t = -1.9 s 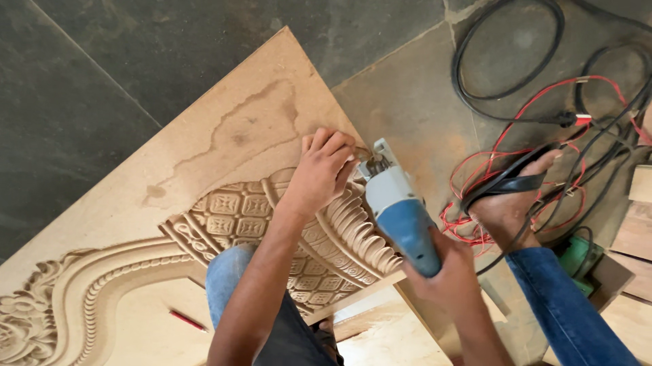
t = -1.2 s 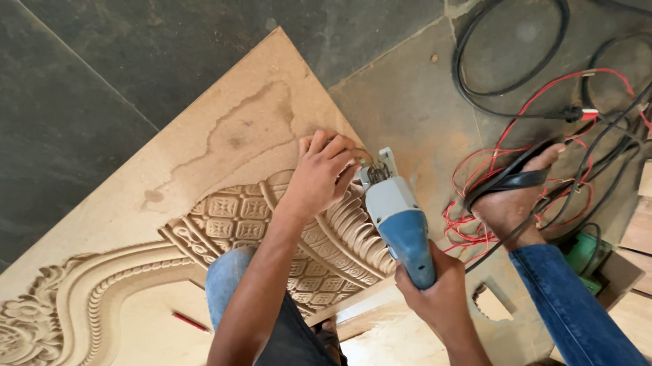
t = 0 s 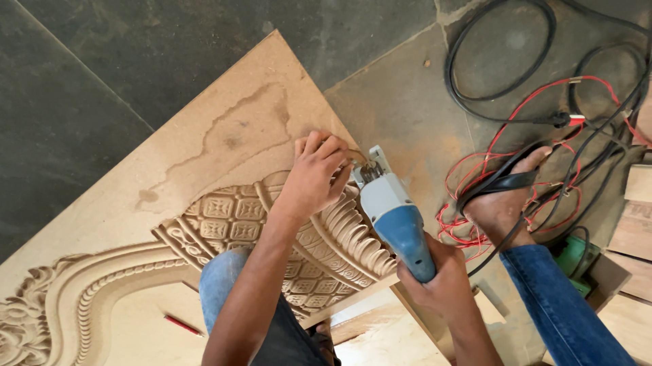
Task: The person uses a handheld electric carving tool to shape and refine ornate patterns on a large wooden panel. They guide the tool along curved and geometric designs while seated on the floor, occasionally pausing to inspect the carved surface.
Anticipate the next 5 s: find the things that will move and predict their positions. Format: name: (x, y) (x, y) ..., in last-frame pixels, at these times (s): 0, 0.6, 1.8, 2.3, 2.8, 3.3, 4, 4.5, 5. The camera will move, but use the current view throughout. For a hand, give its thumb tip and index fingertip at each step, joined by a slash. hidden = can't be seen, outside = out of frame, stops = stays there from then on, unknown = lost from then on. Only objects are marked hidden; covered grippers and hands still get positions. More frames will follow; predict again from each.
blue and grey electric jigsaw: (394, 212) (396, 210) (406, 217) (473, 218) (424, 218) (412, 214) (411, 210) (412, 205) (412, 203)
left hand: (350, 168)/(349, 160) (349, 169)/(349, 160) (332, 193)/(308, 171) (329, 190)/(305, 167) (332, 191)/(309, 169) (334, 189)/(311, 167) (335, 188)/(313, 165) stops
right hand: (401, 262)/(408, 247) (403, 260)/(408, 248) (408, 257)/(416, 242) (475, 264)/(479, 225) (431, 248)/(447, 235) (414, 249)/(430, 244) (418, 250)/(432, 242) (422, 244)/(439, 235) (418, 243)/(435, 234)

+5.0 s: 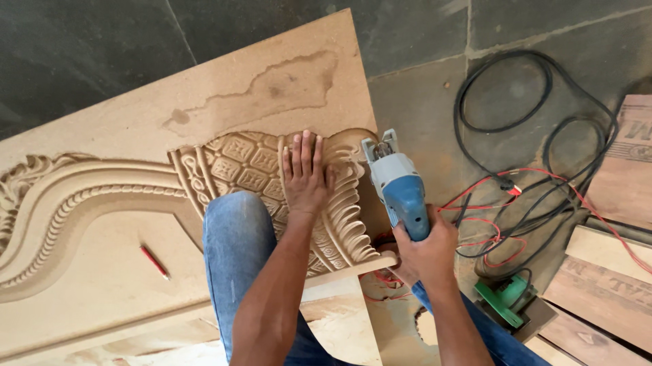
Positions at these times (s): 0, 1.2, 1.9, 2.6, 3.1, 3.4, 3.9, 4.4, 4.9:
right hand: (399, 221)/(415, 215) (403, 216)/(418, 211) (402, 221)/(417, 217) (406, 221)/(421, 211) (407, 216)/(421, 209) (407, 215)/(421, 204) stops

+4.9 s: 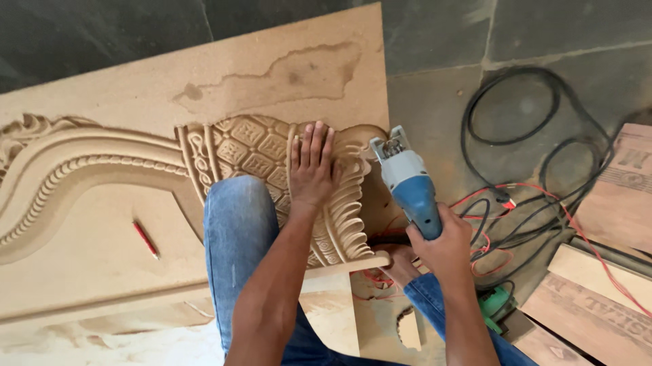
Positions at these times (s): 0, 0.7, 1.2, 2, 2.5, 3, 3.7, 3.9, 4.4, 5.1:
blue and grey electric jigsaw: (411, 182) (411, 174) (412, 171) (411, 170) (410, 165) (412, 167) (408, 160) (407, 158) (411, 161) (404, 150)
right hand: (413, 223)/(427, 211) (416, 213)/(430, 202) (419, 212)/(434, 198) (418, 211)/(433, 198) (419, 205)/(434, 190) (419, 207)/(434, 193) (419, 199)/(433, 186) (419, 197)/(432, 183) (424, 202)/(435, 186) (424, 187)/(429, 167)

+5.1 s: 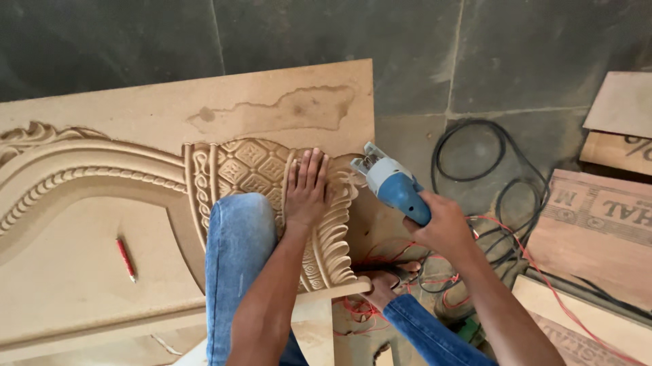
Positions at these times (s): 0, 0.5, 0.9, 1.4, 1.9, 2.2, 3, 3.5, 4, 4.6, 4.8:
blue and grey electric jigsaw: (392, 184) (396, 186) (394, 185) (395, 181) (392, 178) (393, 178) (393, 171) (389, 168) (392, 170) (388, 163) (388, 168)
right hand: (409, 217)/(413, 200) (411, 222)/(419, 203) (412, 220)/(419, 199) (411, 214)/(418, 196) (409, 211)/(414, 191) (413, 211)/(417, 193) (414, 204)/(417, 185) (414, 200)/(415, 179) stops

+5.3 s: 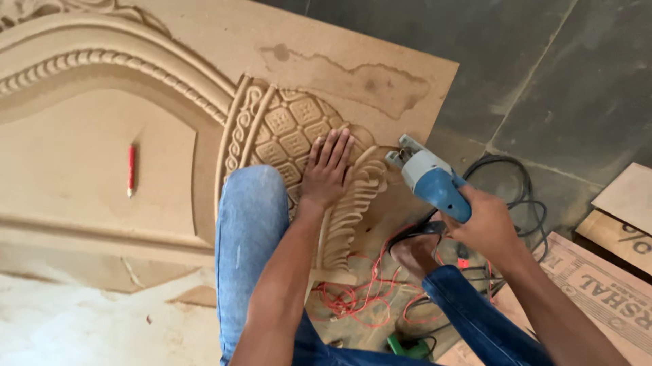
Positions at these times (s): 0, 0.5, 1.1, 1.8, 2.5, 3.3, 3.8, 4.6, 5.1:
blue and grey electric jigsaw: (430, 180) (434, 172) (434, 168) (435, 164) (440, 164) (437, 161) (435, 158) (434, 155) (433, 152)
left hand: (353, 164)/(350, 136) (359, 167)/(349, 133) (359, 165)/(351, 132) (361, 163)/(353, 131) stops
right hand: (442, 208)/(451, 195) (451, 202)/(455, 186) (455, 200)/(459, 179) (458, 193)/(458, 170) (459, 193)/(463, 174) (459, 189)/(462, 170) (460, 183)/(463, 166) (456, 179)/(459, 162) (458, 176)/(461, 159)

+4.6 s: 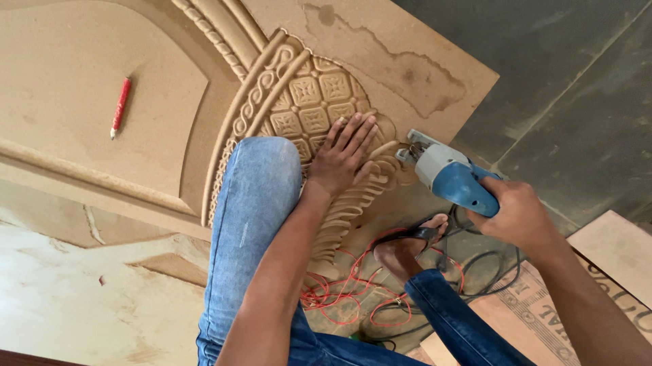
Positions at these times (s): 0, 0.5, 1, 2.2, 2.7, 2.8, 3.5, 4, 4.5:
blue and grey electric jigsaw: (450, 176) (451, 173) (452, 169) (463, 174) (465, 186) (467, 184) (469, 188) (465, 183) (464, 178)
left hand: (372, 162)/(374, 125) (374, 161)/(375, 123) (375, 162)/(376, 123) (383, 166)/(382, 124) (388, 173)/(385, 128) (389, 171)/(385, 128) (389, 166)/(386, 127) (388, 170)/(385, 128) (381, 166)/(404, 149)
right hand: (466, 207)/(473, 190) (469, 204)/(477, 187) (473, 199)/(480, 183) (486, 212)/(487, 186) (490, 224)/(496, 195) (492, 220)/(495, 192) (491, 224)/(500, 206) (487, 216)/(496, 199) (487, 208)/(496, 194)

